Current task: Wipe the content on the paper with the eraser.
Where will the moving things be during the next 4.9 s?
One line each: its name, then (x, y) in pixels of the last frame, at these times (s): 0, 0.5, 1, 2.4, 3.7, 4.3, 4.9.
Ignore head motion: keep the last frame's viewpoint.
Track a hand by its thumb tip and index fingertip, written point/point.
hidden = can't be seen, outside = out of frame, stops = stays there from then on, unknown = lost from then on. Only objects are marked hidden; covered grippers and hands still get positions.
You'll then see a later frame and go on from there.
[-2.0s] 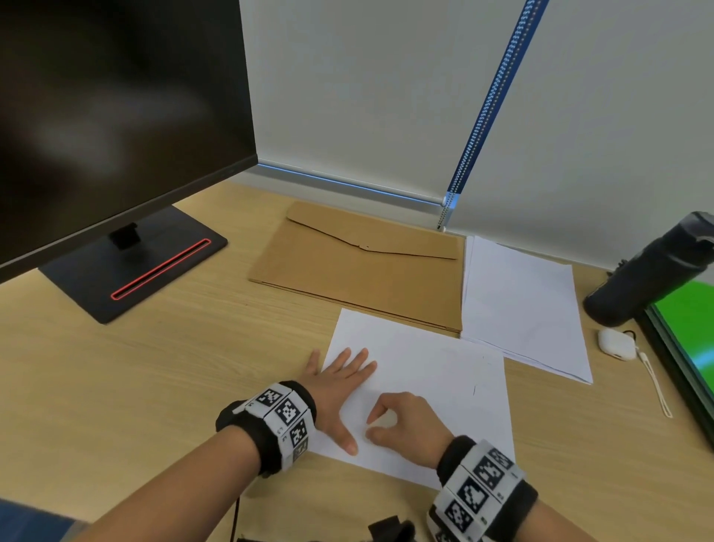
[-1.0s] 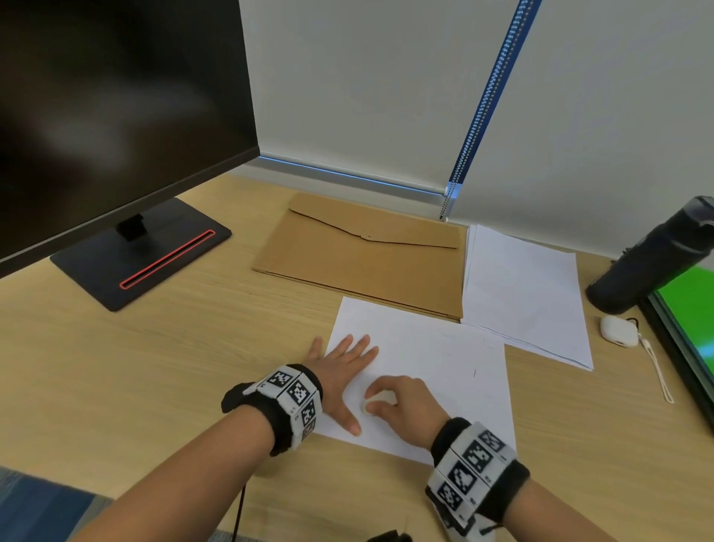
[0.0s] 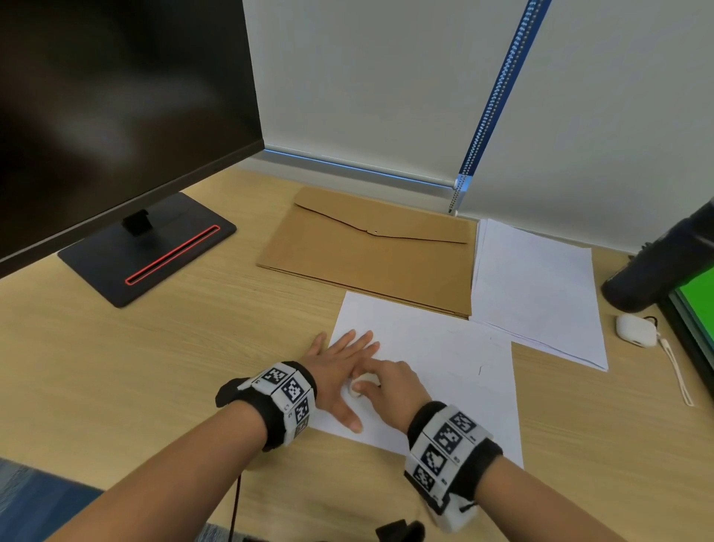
white eraser: (363, 382) (370, 400) (377, 374) (471, 356) (470, 358) (414, 397) (409, 407)
left hand: (361, 433)/(378, 341) (359, 435)/(377, 341) (360, 435)/(376, 338) (343, 374)/(303, 322) (338, 346)/(331, 307) (369, 435)/(408, 350) (369, 437)/(410, 350)
right hand: (356, 381)/(351, 377) (355, 400)/(352, 395) (365, 373)/(364, 366) (483, 344)/(465, 351) (482, 345)/(467, 353) (402, 401)/(401, 396) (399, 404)/(390, 397)

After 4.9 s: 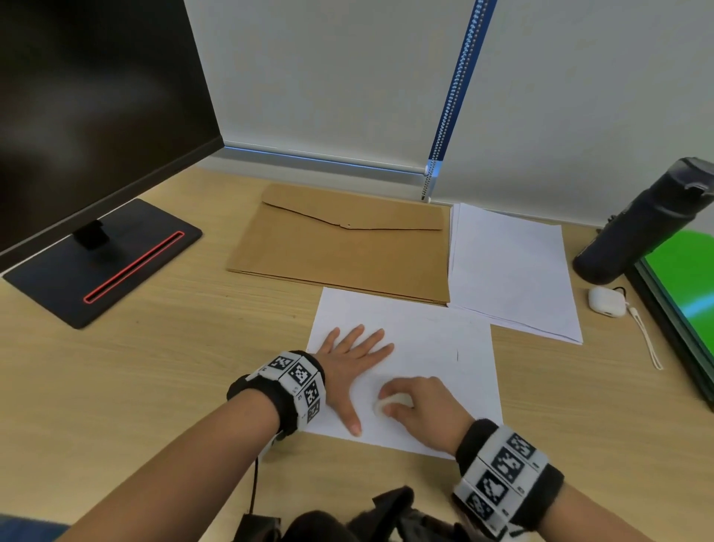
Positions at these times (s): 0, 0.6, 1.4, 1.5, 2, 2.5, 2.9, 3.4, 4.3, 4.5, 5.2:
white eraser: (394, 401) (376, 379) (393, 396) (399, 402) (395, 375) (410, 397) (417, 400) (414, 392) (422, 390) (413, 391) (414, 397)
right hand: (383, 399)/(375, 393) (369, 378)/(360, 374) (381, 399)/(373, 393) (389, 407)/(380, 403) (387, 377)/(380, 371) (402, 396)/(393, 388) (408, 401)/(398, 394) (405, 390)/(397, 384) (411, 392)/(403, 387) (402, 395)/(396, 389) (402, 401)/(394, 395)

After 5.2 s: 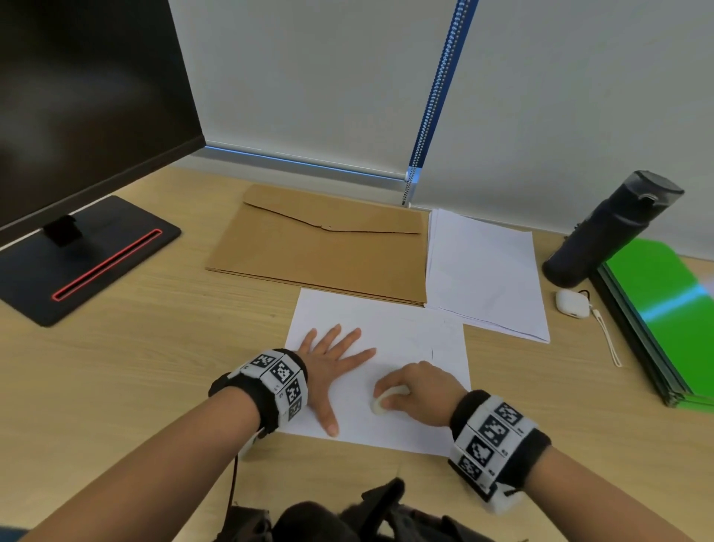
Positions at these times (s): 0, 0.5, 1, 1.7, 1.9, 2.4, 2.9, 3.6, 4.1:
white eraser: (390, 393) (412, 387) (426, 383) (424, 405) (412, 393) (435, 389) (433, 416) (434, 368) (428, 392)
left hand: (328, 437)/(371, 349) (333, 433)/(372, 348) (390, 437)/(411, 355) (386, 440)/(413, 358) (384, 441)/(417, 363) (384, 441)/(419, 363) (382, 444)/(418, 364) (383, 443)/(408, 350) (381, 445)/(408, 351)
right hand: (378, 398)/(371, 392) (399, 391)/(395, 392) (412, 385)/(412, 378) (422, 404)/(407, 394) (413, 391)/(397, 383) (428, 388)/(419, 378) (424, 414)/(415, 405) (428, 369)/(423, 370) (420, 390)/(419, 393)

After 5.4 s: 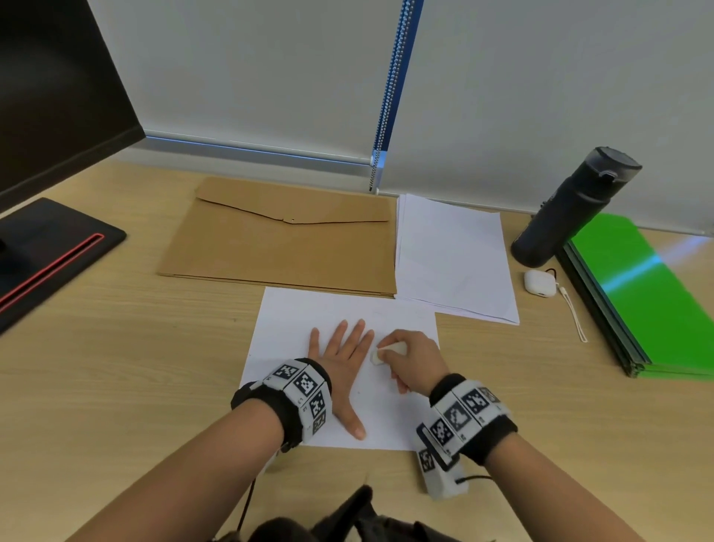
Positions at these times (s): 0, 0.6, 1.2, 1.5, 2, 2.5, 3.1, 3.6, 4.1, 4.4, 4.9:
white eraser: (389, 350) (391, 357) (388, 365) (393, 340) (391, 348) (401, 339) (412, 335) (393, 360) (406, 348) (401, 362) (412, 351)
right hand: (384, 352)/(379, 352) (382, 360)/(379, 359) (377, 364)/(374, 362) (383, 338)/(381, 337) (379, 343)/(377, 344) (392, 337)/(390, 335) (401, 332)/(400, 333) (384, 354)/(384, 352) (396, 344)/(395, 342) (391, 355)/(391, 351) (402, 347)/(403, 341)

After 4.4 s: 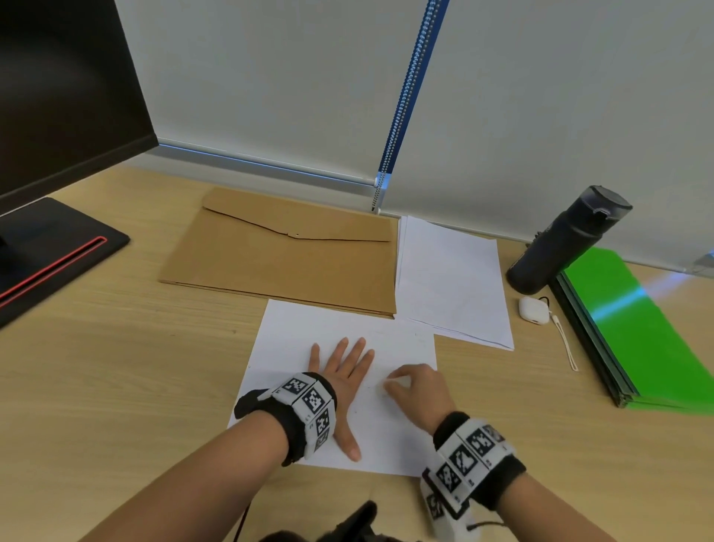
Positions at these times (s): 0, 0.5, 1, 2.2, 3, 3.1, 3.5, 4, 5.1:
white eraser: (398, 382) (410, 372) (385, 403) (409, 343) (386, 360) (410, 340) (406, 338) (380, 355) (393, 329)
left hand: (350, 460)/(369, 351) (352, 459)/(369, 350) (352, 461)/(369, 351) (378, 381)/(372, 333) (371, 386)/(368, 322) stops
right hand: (389, 375)/(389, 371) (401, 368)/(401, 362) (374, 400)/(370, 396) (400, 343)/(402, 344) (376, 356)/(374, 362) (399, 337)/(395, 344) (396, 334)/(391, 341) (376, 351)/(373, 358) (385, 326)/(383, 333)

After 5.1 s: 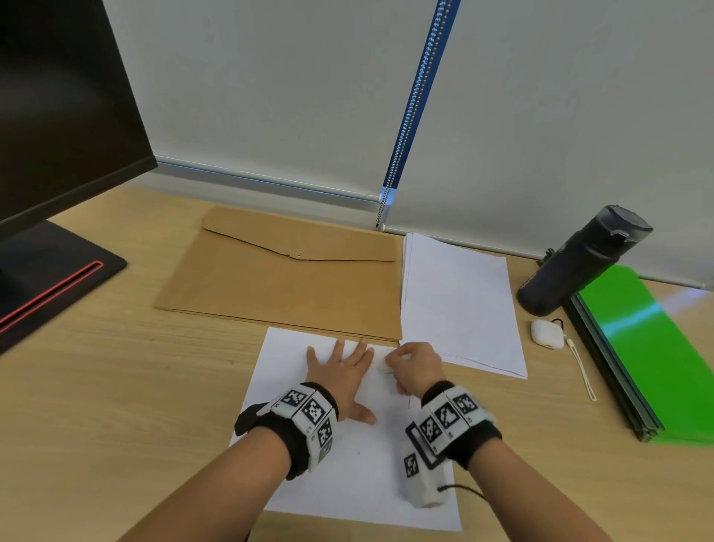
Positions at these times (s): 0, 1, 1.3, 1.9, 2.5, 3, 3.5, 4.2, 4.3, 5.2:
white eraser: (399, 359) (396, 368) (389, 379) (405, 353) (402, 354) (406, 361) (433, 372) (407, 384) (415, 376) (462, 378)
white sheet with faint pencil marks: (347, 421) (347, 421) (347, 421) (347, 421) (347, 421) (347, 421) (334, 437) (326, 432) (326, 422) (342, 344)
left hand: (377, 420)/(370, 346) (376, 421)/(371, 348) (375, 419)/(372, 348) (375, 421)/(374, 350) (375, 421)/(368, 347) (375, 421)/(368, 347) (356, 433)/(360, 358) (255, 383)/(229, 354) (247, 368)/(240, 362) (221, 340)/(230, 321)
right hand: (391, 354)/(389, 363) (390, 361)/(388, 370) (383, 369)/(379, 379) (399, 346)/(394, 355) (395, 346)/(391, 354) (401, 355)/(396, 362) (421, 368)/(421, 373) (397, 376)/(398, 386) (405, 370)/(405, 373) (440, 376)/(448, 374)

